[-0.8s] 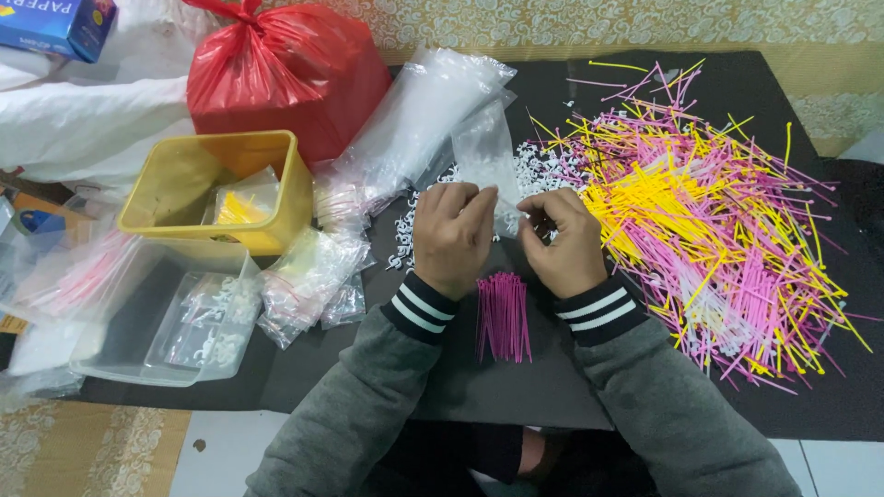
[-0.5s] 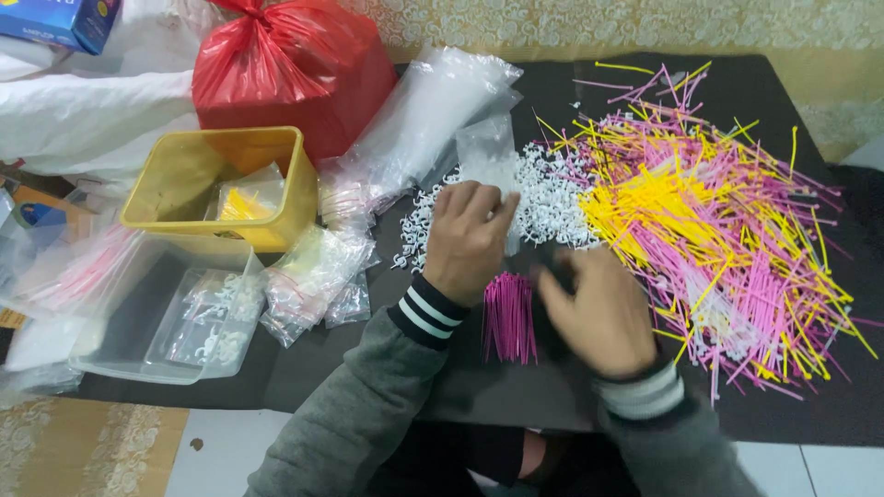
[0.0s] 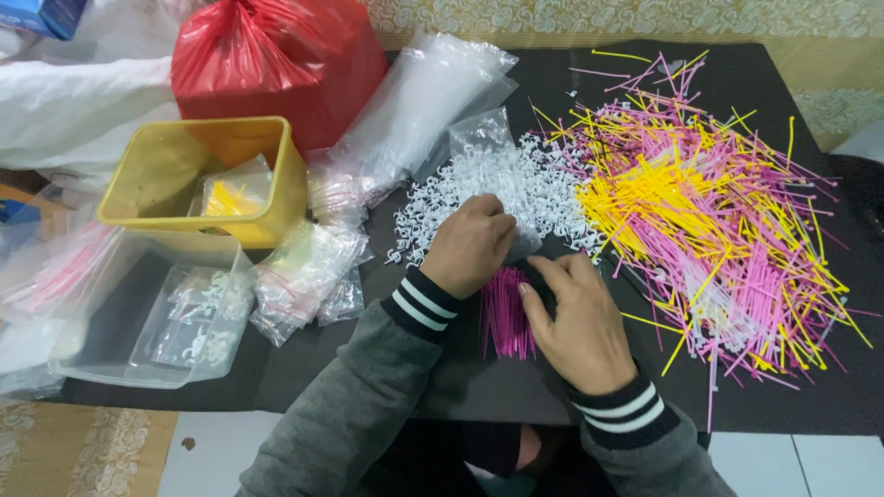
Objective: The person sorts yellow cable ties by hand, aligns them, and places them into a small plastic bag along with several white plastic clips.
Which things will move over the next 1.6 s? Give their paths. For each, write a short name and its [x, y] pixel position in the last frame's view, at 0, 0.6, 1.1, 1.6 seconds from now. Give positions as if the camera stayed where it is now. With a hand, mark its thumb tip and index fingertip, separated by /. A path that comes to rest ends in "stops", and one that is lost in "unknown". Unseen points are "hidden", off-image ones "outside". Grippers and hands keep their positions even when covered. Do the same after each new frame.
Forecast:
small bunch of magenta cable ties: [507, 312] [507, 312] [514, 302] [525, 295]
right hand: [524, 287]/[536, 262] [517, 330]/[547, 316] [537, 321]/[549, 322] [560, 305]/[566, 307]

